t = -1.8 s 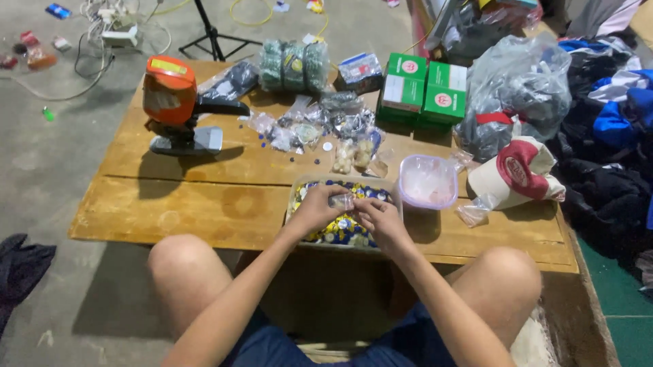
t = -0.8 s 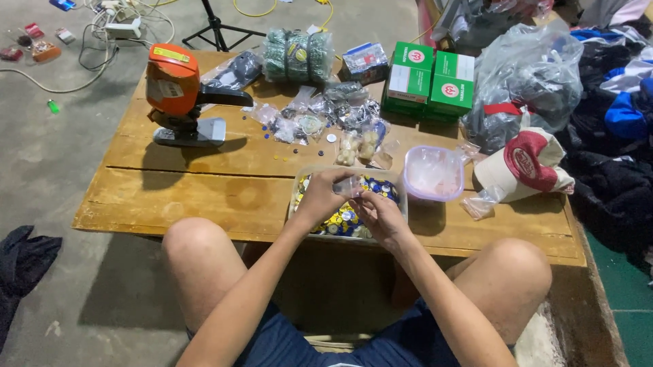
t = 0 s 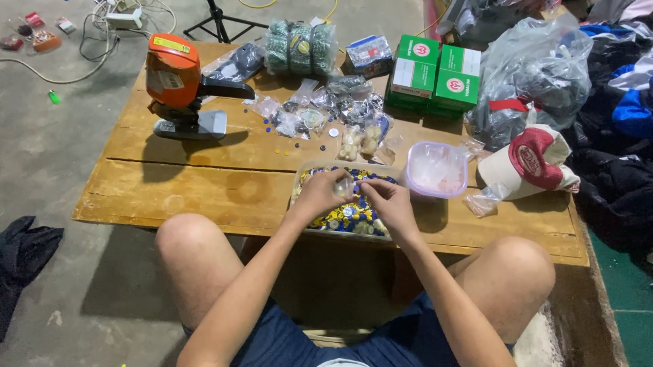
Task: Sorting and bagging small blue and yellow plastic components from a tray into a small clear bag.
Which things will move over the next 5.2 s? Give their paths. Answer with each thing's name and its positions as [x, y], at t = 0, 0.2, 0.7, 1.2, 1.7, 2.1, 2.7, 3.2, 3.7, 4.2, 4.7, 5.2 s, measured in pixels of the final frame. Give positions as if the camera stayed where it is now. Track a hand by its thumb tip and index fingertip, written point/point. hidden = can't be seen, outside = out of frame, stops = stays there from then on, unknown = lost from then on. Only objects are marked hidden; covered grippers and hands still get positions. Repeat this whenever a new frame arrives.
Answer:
small clear plastic bag: [344, 189] [347, 192] [352, 192] [355, 193] [352, 186] [353, 190] [351, 189] [353, 189] [327, 166] [335, 198] [333, 184] [333, 176]
left hand: [356, 198]/[353, 181] [360, 206]/[358, 189] [362, 205]/[359, 192] [369, 211]/[361, 198] [370, 187]/[365, 185] [368, 176]/[365, 180] [352, 202]/[356, 183] [358, 201]/[359, 171] [341, 168]/[332, 156] [343, 202]/[336, 194] [340, 188]/[336, 178] [342, 180]/[336, 171]
right hand: [359, 184]/[356, 179] [355, 189]/[352, 181] [357, 185]/[355, 174] [367, 191]/[361, 169] [380, 187]/[371, 174] [357, 192]/[360, 183] [372, 178]/[372, 182] [364, 180]/[359, 176] [360, 202]/[357, 194] [355, 218]/[347, 213] [354, 203]/[346, 192] [360, 196]/[354, 186]

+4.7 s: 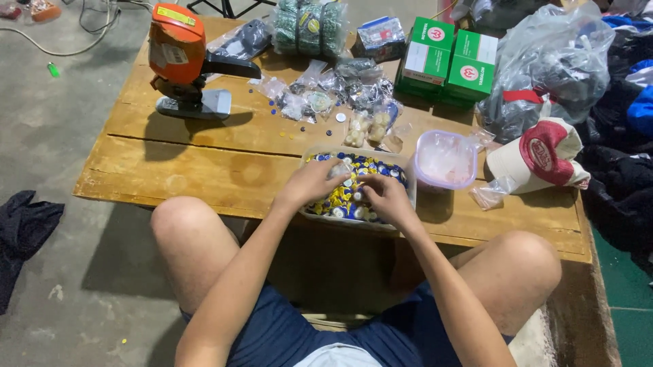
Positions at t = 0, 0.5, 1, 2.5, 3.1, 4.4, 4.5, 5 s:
small clear plastic bag: [340, 170] [341, 161] [342, 178] [343, 175] [350, 179] [352, 181] [352, 181] [359, 174]
left hand: [347, 175]/[343, 164] [350, 166]/[343, 156] [344, 195]/[342, 169] [352, 186]/[352, 168] [362, 192]/[368, 177] [364, 195]/[374, 181] [360, 193]/[373, 179] [367, 185]/[374, 174]
right hand: [361, 190]/[353, 179] [366, 183]/[362, 173] [350, 196]/[349, 187] [367, 173]/[366, 163] [366, 184]/[354, 173] [362, 186]/[353, 172] [359, 188]/[351, 172] [376, 165]/[380, 153]

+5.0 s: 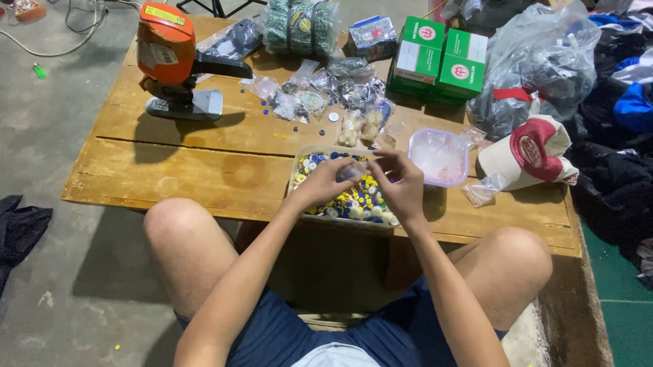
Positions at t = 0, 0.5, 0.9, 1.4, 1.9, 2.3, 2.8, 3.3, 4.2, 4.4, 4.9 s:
small clear plastic bag: [352, 172] [335, 167] [340, 173] [343, 172] [340, 166] [345, 173] [344, 173] [342, 171] [339, 167] [339, 166] [344, 170]
left hand: [361, 183]/[367, 172] [333, 180]/[333, 169] [341, 179]/[348, 164] [348, 179]/[354, 166] [351, 172]/[350, 162] [357, 181]/[358, 167] [355, 176]/[357, 170] [351, 173]/[356, 168] [352, 165]/[356, 161] [353, 168]/[356, 161] [358, 175]/[355, 170]
right hand: [369, 163]/[372, 151] [373, 188]/[372, 165] [370, 180]/[360, 168] [360, 176]/[354, 168] [369, 183]/[358, 163] [366, 186]/[357, 163] [363, 176]/[359, 162] [356, 177]/[355, 162] [361, 167]/[360, 161] [358, 169]/[355, 163] [368, 162]/[365, 157]

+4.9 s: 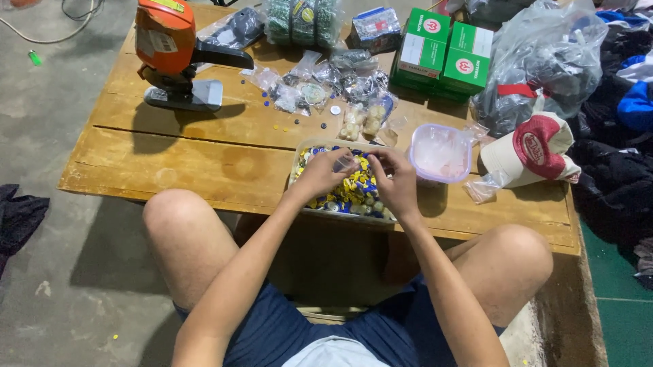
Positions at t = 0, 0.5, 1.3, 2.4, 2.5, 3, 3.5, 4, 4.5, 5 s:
small clear plastic bag: [346, 164] [347, 168] [335, 158] [347, 159] [345, 160] [348, 168] [350, 170] [353, 169] [327, 146] [335, 158]
left hand: [359, 170]/[357, 164] [354, 181]/[362, 165] [351, 143]/[352, 151] [361, 168]/[360, 147] [359, 169]/[357, 148] [357, 183]/[361, 160] [357, 182]/[358, 162] [359, 181]/[359, 159] [325, 121]/[326, 127] [339, 170]/[333, 160]
right hand: [370, 156]/[367, 151] [358, 170]/[344, 163] [372, 198]/[365, 182] [364, 176]/[364, 167] [365, 171]/[367, 160] [363, 165]/[365, 155] [364, 172]/[356, 161] [368, 171]/[359, 157] [377, 185]/[370, 173] [372, 178]/[365, 170]

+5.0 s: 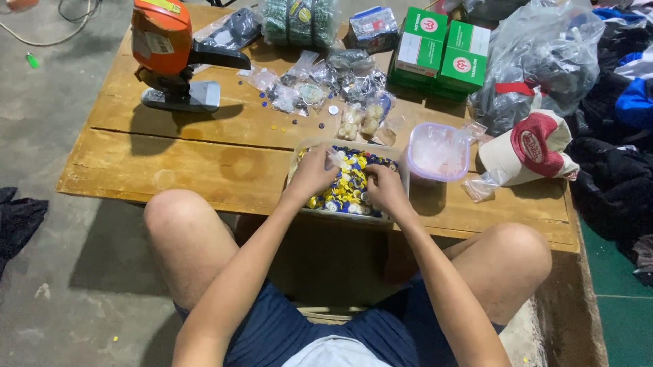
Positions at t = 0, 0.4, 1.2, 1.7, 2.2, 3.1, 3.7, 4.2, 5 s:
small clear plastic bag: [334, 158] [335, 160] [343, 168] [339, 163] [337, 158] [342, 161] [345, 169] [350, 171] [328, 151]
left hand: [337, 170]/[331, 160] [339, 172]/[338, 158] [343, 177]/[345, 161] [343, 172]/[344, 164] [345, 167]/[345, 161] [352, 172]/[352, 164] [353, 181]/[349, 166] [350, 182]/[351, 166] [342, 154]/[331, 154]
right hand: [371, 178]/[363, 170] [364, 176]/[359, 166] [357, 169]/[353, 156] [350, 175]/[349, 161] [355, 169]/[356, 160] [359, 165]/[358, 160] [358, 169]/[359, 162] [365, 174]/[353, 160] [360, 176]/[355, 169]

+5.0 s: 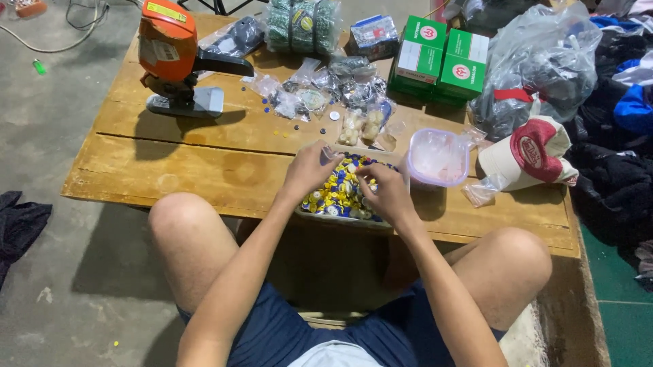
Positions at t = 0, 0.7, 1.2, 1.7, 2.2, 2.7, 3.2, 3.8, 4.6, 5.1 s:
small clear plastic bag: [329, 156] [337, 173] [336, 171] [334, 172] [341, 174] [340, 164] [341, 165] [345, 169] [339, 172] [347, 187]
left hand: [343, 158]/[331, 159] [340, 184]/[341, 172] [335, 177]/[340, 167] [336, 181]/[341, 169] [338, 184]/[347, 173] [354, 176]/[355, 166] [357, 176]/[354, 170] [358, 179]/[359, 171] [342, 185]/[349, 176] [343, 198]/[346, 192]
right hand: [361, 181]/[355, 173] [364, 184]/[357, 173] [364, 190]/[363, 185] [363, 190]/[362, 182] [364, 191]/[362, 183] [362, 175]/[360, 166] [358, 174]/[356, 164] [358, 177]/[359, 172] [364, 196]/[359, 189] [363, 199]/[358, 194]

